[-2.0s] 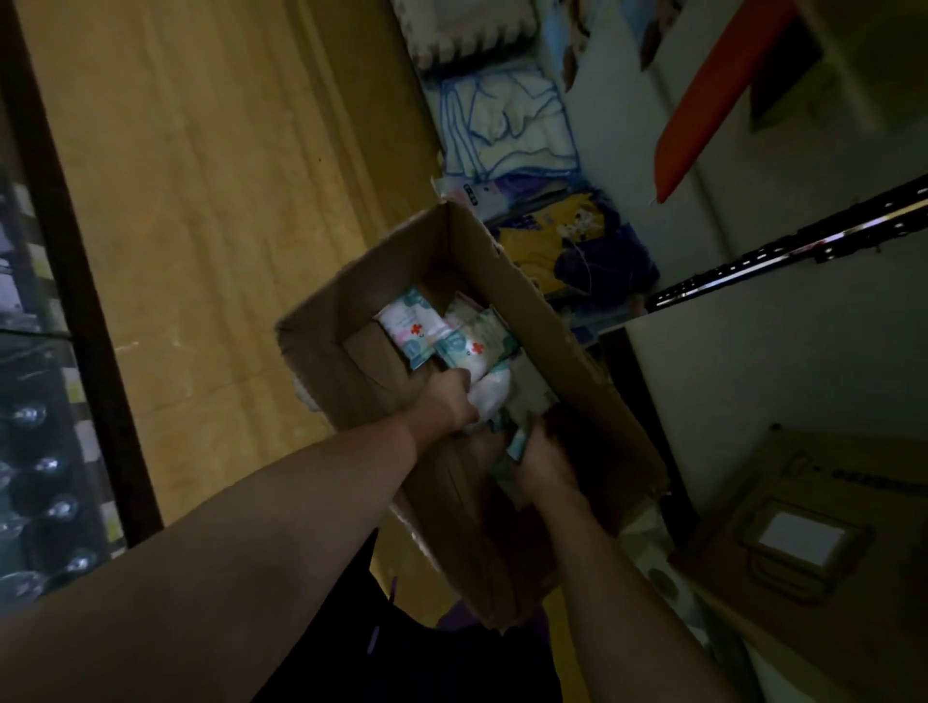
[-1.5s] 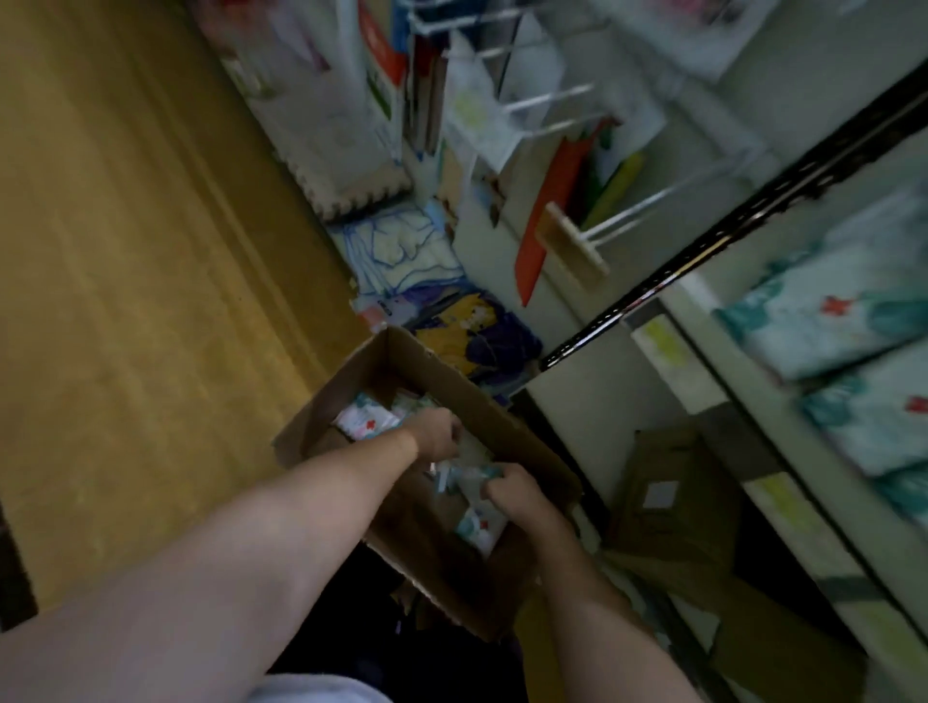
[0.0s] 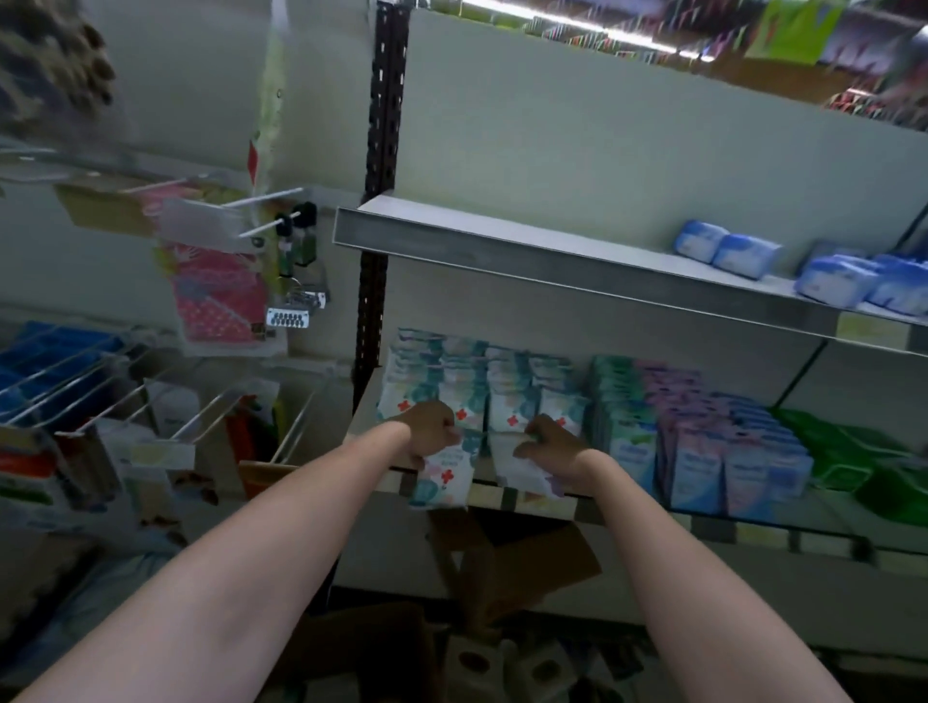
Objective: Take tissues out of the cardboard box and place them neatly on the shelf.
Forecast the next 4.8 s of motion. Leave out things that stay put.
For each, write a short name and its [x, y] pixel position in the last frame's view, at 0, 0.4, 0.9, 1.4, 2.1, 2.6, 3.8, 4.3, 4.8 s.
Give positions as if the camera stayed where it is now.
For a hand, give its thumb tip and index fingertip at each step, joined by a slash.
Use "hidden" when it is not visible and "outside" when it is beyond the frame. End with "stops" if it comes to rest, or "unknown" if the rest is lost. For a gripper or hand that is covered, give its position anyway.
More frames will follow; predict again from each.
white and teal tissue pack: [445, 475] [466, 452] [453, 443] [439, 421] [403, 420] stops
white and teal tissue pack: [521, 462] [548, 437] [527, 422] [502, 410] [453, 420] [454, 428] [462, 435] stops
left hand: [458, 432]/[444, 443] [484, 412]/[478, 419] [467, 415]/[465, 404] [447, 401]/[445, 394] [394, 431]/[384, 415] [403, 427]/[383, 412] [391, 424]/[386, 406] [387, 425]/[385, 414] [365, 505]/[354, 502]
right hand: [517, 449]/[524, 434] [548, 425]/[542, 412] [533, 416]/[527, 402] [507, 406]/[503, 392] [450, 432]/[464, 392] [446, 448]/[474, 400] [461, 431]/[486, 425] [468, 444]/[497, 430] [398, 509]/[399, 506]

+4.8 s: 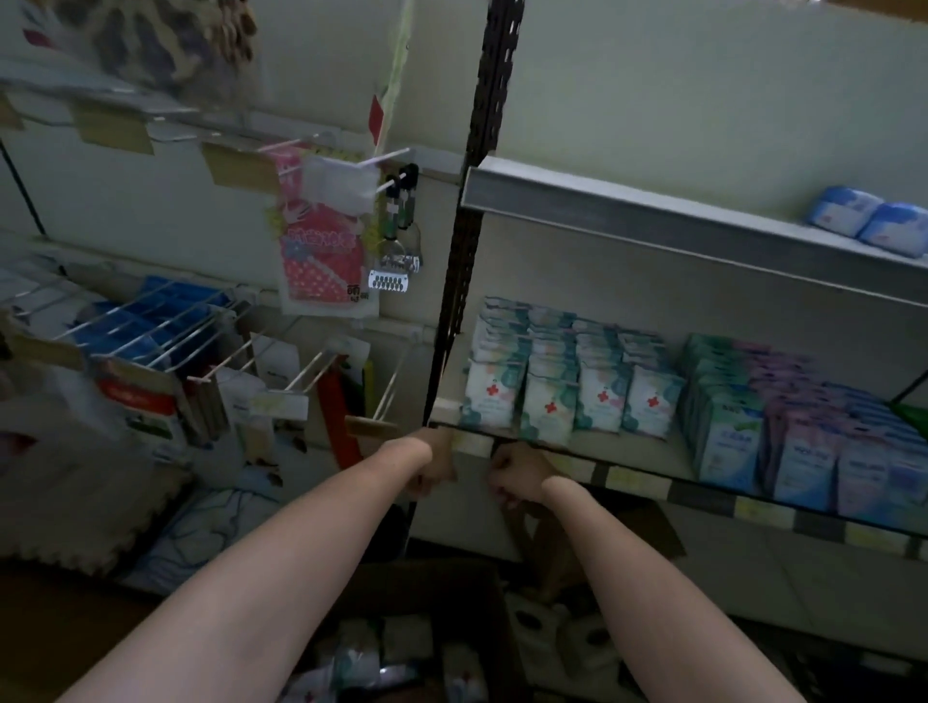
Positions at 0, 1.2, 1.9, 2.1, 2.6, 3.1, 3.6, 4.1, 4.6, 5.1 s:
white and teal tissue pack: hidden [398, 632] [398, 632] [405, 647] [381, 649] [414, 573] [488, 478] [563, 448] [608, 425] [633, 418]
white and teal tissue pack: [463, 674] [440, 673] [467, 702] [457, 689] [421, 632] [457, 547] [561, 461] [612, 409] [664, 434] [708, 428]
left hand: [456, 475]/[443, 471] [374, 671]/[374, 676] [387, 657]/[374, 652] [394, 665]/[389, 671] [381, 655]/[362, 640] [422, 545]/[430, 500] [502, 445]/[495, 444] [553, 403]/[540, 425] [610, 416]/[579, 401] [635, 405]/[611, 398]
right hand: [488, 482]/[489, 479] [436, 661]/[437, 654] [456, 699]/[454, 675] [454, 692]/[450, 670] [426, 634]/[432, 617] [466, 541]/[477, 522] [585, 444]/[587, 417] [649, 424]/[631, 417] [654, 418]/[670, 410] [679, 401]/[692, 420]

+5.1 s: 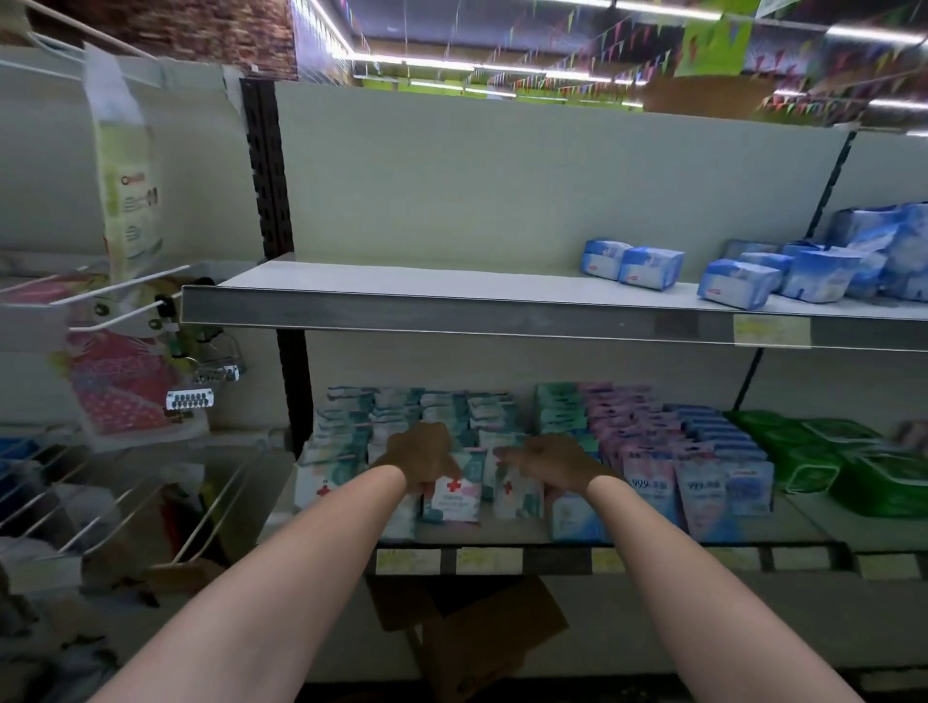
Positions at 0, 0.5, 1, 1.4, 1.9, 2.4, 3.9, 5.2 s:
white and teal tissue pack: [516, 484] [518, 480] [514, 467] [515, 473] [505, 475] [512, 457] hidden hidden
left hand: [462, 471]/[441, 468] [468, 464]/[451, 454] [455, 474]/[442, 450] [447, 467]/[442, 447] [449, 470]/[446, 448] [429, 461]/[429, 459] outside outside
right hand: [495, 458]/[519, 473] [526, 474]/[503, 448] [525, 475]/[509, 444] [510, 452]/[509, 454] [515, 474]/[517, 429] [476, 478]/[475, 476] outside outside

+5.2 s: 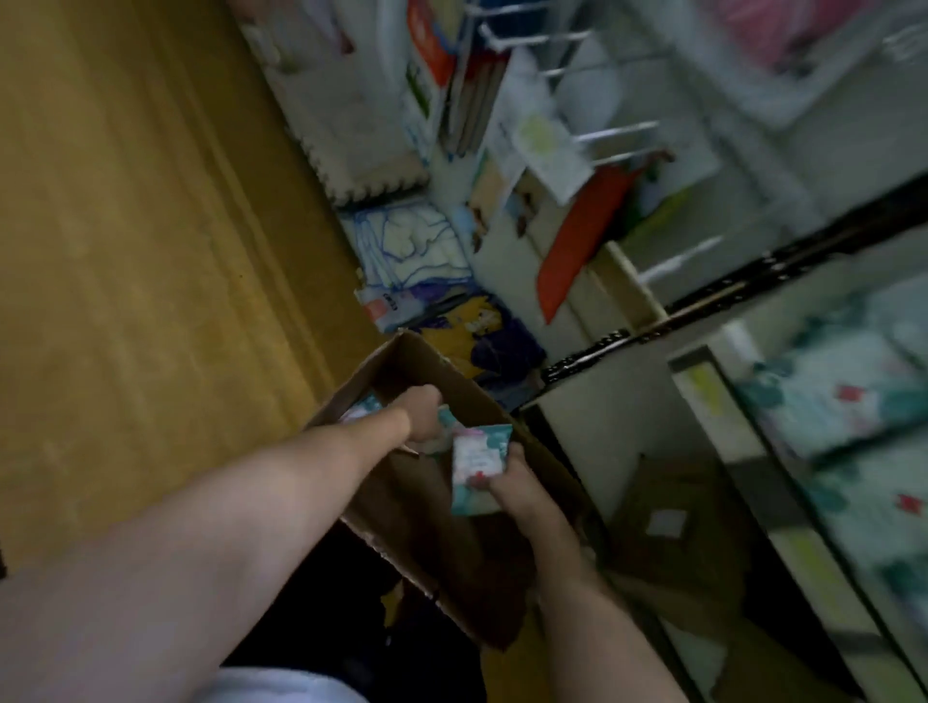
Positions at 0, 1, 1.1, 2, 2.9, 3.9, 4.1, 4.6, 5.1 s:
white and teal tissue pack: [435, 432] [851, 522] [888, 542] outside outside stops
white and teal tissue pack: [480, 468] outside outside outside outside stops
white and teal tissue pack: [362, 410] [362, 410] [362, 410] [362, 410] [362, 410] [362, 410] [362, 410] [388, 428] [394, 446]
white and teal tissue pack: [429, 417] [429, 417] [429, 417] [429, 417] [429, 417] [429, 417] [429, 417] [411, 427] [426, 456]
left hand: [450, 434]/[437, 420] outside outside outside outside [382, 442]/[386, 419] [381, 439]/[389, 413] [394, 435]/[393, 402] [392, 453]/[383, 428]
right hand: [468, 485]/[492, 455] outside outside outside outside [442, 466]/[444, 446] [426, 455]/[430, 438] [409, 442]/[425, 406] [423, 466]/[437, 437]

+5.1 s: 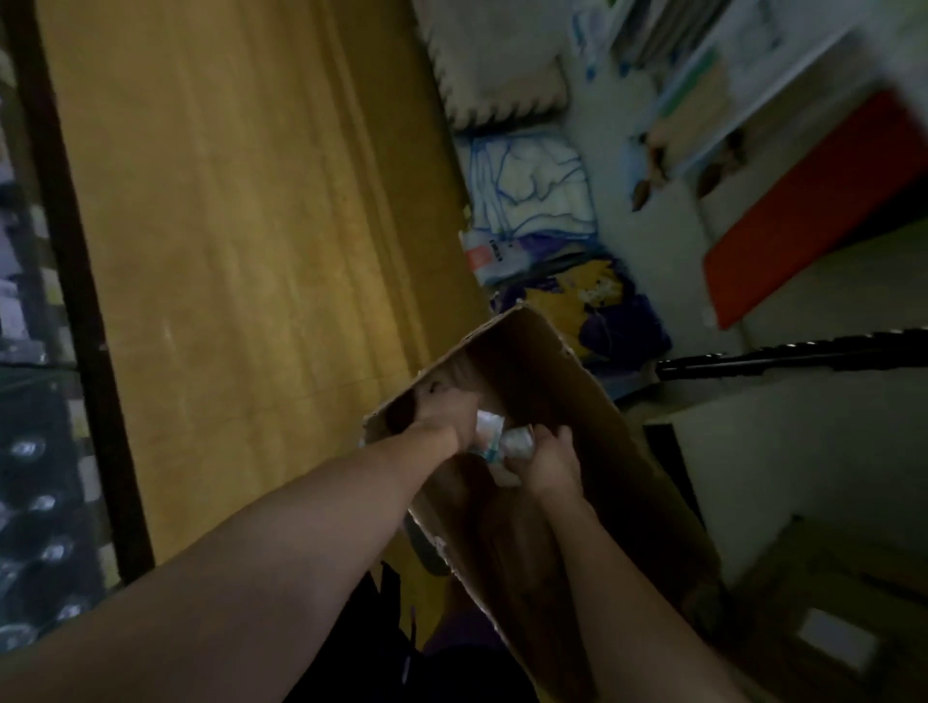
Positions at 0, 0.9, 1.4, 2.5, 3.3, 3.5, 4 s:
white and teal tissue pack: [484, 433] [820, 616] outside hidden outside outside outside
white and teal tissue pack: [516, 446] outside hidden outside outside outside outside
left hand: [479, 438]/[473, 404] outside unknown
right hand: [513, 460]/[534, 427] outside unknown

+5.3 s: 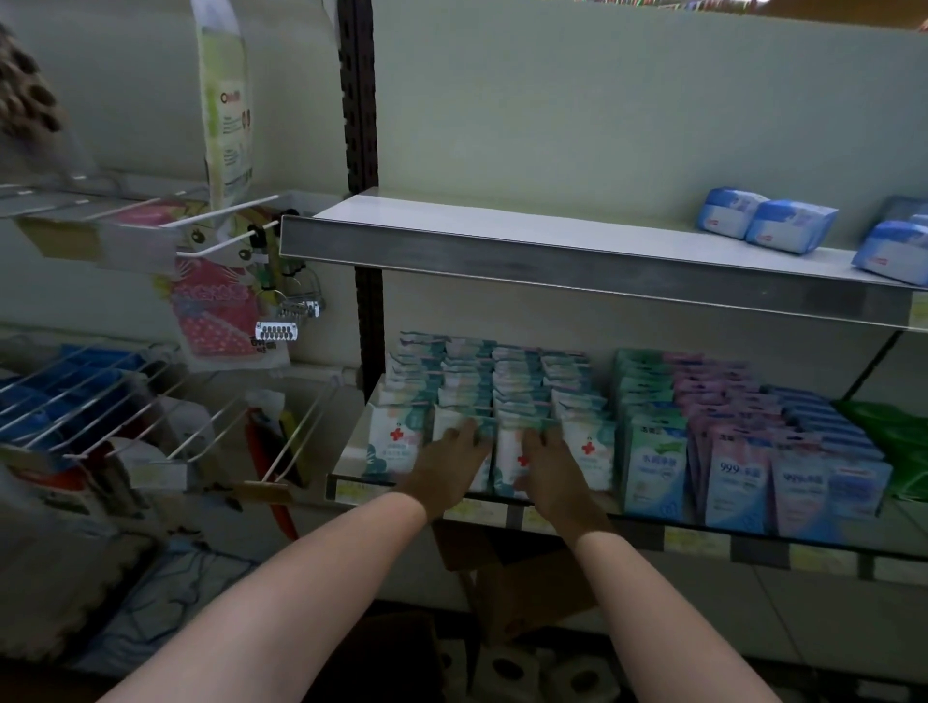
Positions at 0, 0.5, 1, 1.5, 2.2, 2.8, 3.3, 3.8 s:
white and teal tissue pack: [463, 448] [465, 433] [465, 439] [446, 432] stops
white and teal tissue pack: [519, 457] [519, 445] [528, 439] stops
left hand: [454, 462]/[484, 430] [452, 455]/[483, 421] [434, 440]/[432, 416] [404, 458]/[383, 399] [397, 442]/[386, 386] [402, 363]/[390, 355] [406, 380]/[400, 362] [408, 360]/[405, 359]
right hand: [517, 478]/[524, 434] [517, 465]/[525, 422] [473, 436]/[475, 419] [427, 457]/[435, 427] [428, 461]/[439, 443] [419, 385]/[434, 357] [424, 371]/[437, 355] [419, 365]/[434, 343]

